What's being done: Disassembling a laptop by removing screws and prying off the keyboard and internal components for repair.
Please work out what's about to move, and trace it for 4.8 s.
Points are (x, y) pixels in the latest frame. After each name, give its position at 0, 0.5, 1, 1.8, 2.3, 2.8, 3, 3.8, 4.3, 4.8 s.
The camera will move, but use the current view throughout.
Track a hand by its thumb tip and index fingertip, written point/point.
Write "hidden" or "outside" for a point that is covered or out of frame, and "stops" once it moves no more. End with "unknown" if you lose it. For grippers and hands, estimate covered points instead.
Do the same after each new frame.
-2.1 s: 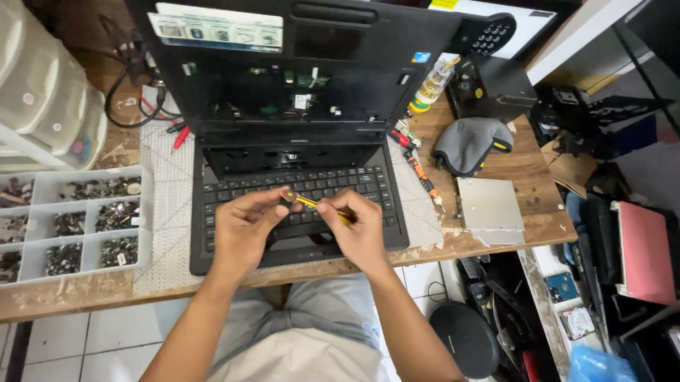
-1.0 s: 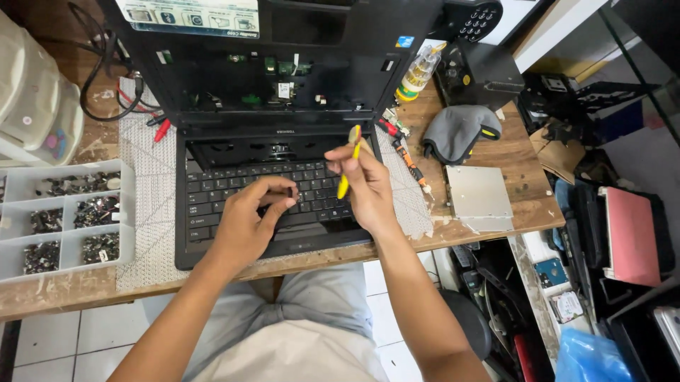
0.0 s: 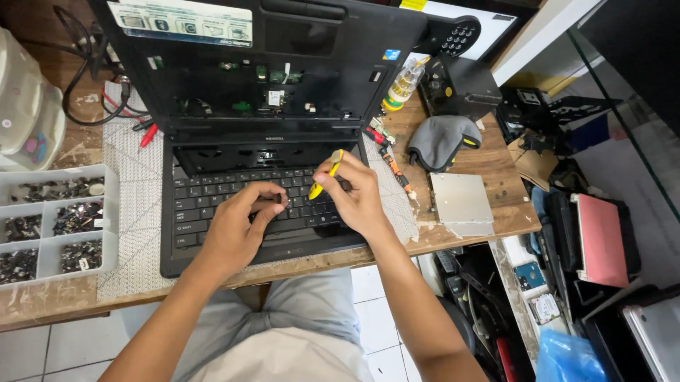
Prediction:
yellow toothbrush: (326, 176) (358, 168) (364, 174) (389, 162) (305, 157) (165, 180) (166, 208) (341, 189) (307, 216) (303, 211)
left hand: (280, 202)/(284, 191) (280, 205)/(286, 194) (281, 205)/(286, 193) (280, 208)/(285, 194) (312, 233)/(310, 218) (302, 226)/(298, 219) (299, 231)/(298, 230) (274, 211)/(274, 194) (286, 214)/(280, 196) (277, 207)/(272, 193)
right hand: (316, 174)/(313, 180) (349, 165)/(344, 171) (354, 172)/(351, 177) (384, 154)/(379, 162) (294, 155)/(297, 162) (151, 189)/(154, 188) (152, 221)/(150, 220) (336, 177)/(336, 209) (297, 214)/(298, 227) (291, 206)/(294, 226)

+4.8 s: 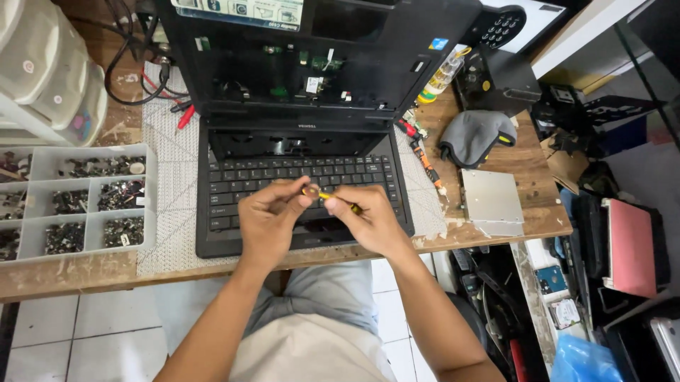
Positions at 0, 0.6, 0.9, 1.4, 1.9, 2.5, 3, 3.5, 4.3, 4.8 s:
yellow toothbrush: (338, 202) (345, 196) (334, 203) (327, 210) (341, 202) (330, 201) (323, 206) (320, 195) (320, 198) (323, 201)
small black keycap: (307, 191) (296, 186) (304, 193) (292, 194) (308, 191) (301, 186) (291, 190) stops
left hand: (312, 197)/(306, 182) (299, 193)/(295, 175) (307, 199)/(300, 183) (297, 200)/(292, 183) (311, 197)/(306, 181) (304, 194)/(299, 179) (295, 193)/(287, 180) stops

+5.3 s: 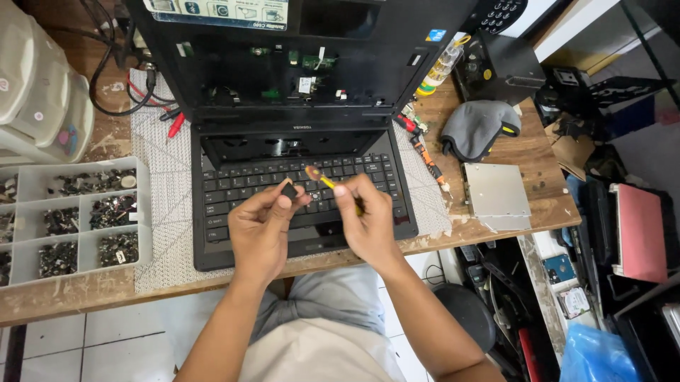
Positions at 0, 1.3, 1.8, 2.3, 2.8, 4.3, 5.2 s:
yellow toothbrush: (336, 189) (359, 177) (377, 169) stops
small black keycap: (289, 191) (286, 189) (311, 193) (316, 191) (314, 192) (316, 190) (311, 196)
left hand: (288, 198)/(288, 183) (285, 196)/(284, 176) (317, 203)/(310, 181) (311, 199)/(313, 165) (305, 195)/(303, 182) (300, 208)/(313, 174) (304, 212)/(302, 199)
right hand: (344, 187)/(338, 204) (366, 174)/(361, 185) (340, 181)/(336, 164) (321, 198)/(318, 180) (316, 202)/(313, 181) (320, 195)/(318, 189) (323, 207)/(317, 202)

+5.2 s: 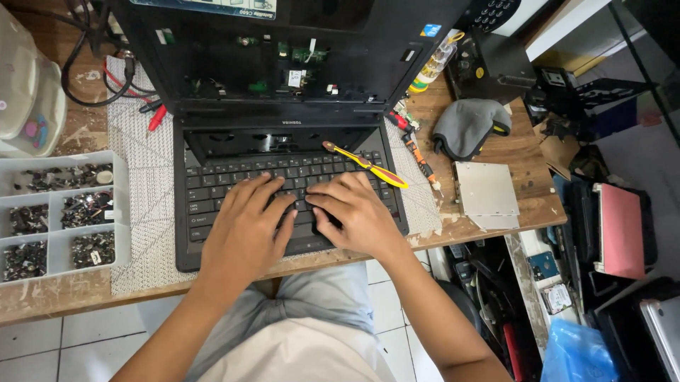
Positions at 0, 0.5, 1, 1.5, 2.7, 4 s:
right hand: (314, 208)/(307, 202) (313, 208)/(303, 201) (317, 210)/(303, 200) (327, 206)/(311, 191) (338, 196)/(325, 183) (333, 198)/(323, 188)

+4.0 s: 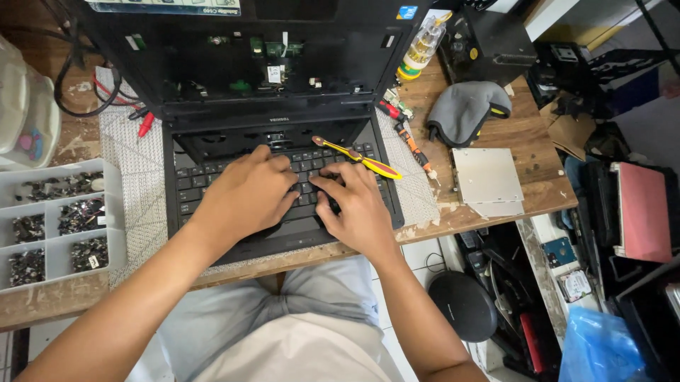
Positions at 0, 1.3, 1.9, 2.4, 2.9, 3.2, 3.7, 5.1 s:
left hand: (290, 198)/(287, 187) (294, 193)/(290, 181) (290, 197)/(283, 197) (291, 199)/(284, 194) (302, 201)/(297, 180) (292, 202)/(290, 182) (292, 199)/(293, 191) (297, 191)/(299, 157)
right hand: (321, 193)/(311, 183) (317, 197)/(314, 199) (322, 200)/(315, 198) (322, 198)/(315, 196) (318, 196)/(313, 178) (314, 200)/(306, 185) (310, 189)/(308, 185) (320, 173)/(331, 150)

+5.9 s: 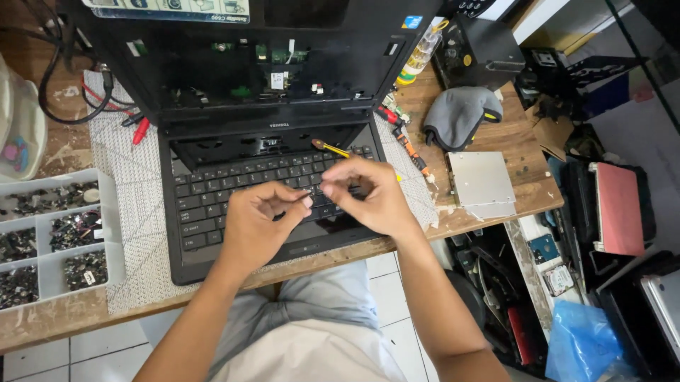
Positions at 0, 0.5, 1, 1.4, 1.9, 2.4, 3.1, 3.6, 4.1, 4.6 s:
yellow toothbrush: (356, 158) (356, 158) (352, 157) (332, 185) (332, 190) (330, 193) (328, 192) (334, 192) stops
small black keycap: (307, 194) (305, 187) (289, 184) stops
left hand: (307, 203)/(303, 198) (305, 195)/(303, 183) (291, 190)/(290, 180) (288, 185)/(287, 172) (295, 195)/(284, 172) (295, 191)/(287, 173) (295, 194)/(273, 171) (290, 196)/(285, 173) (298, 200)/(292, 179) (295, 198)/(287, 176)
right hand: (324, 189)/(323, 174) (310, 191)/(303, 192) (344, 159)/(339, 154) (322, 183)/(312, 180) (324, 187)/(313, 189) (325, 187)/(315, 187) (321, 188)/(313, 190) (323, 189)/(315, 189) (324, 194)/(316, 195) (325, 189)/(317, 188)

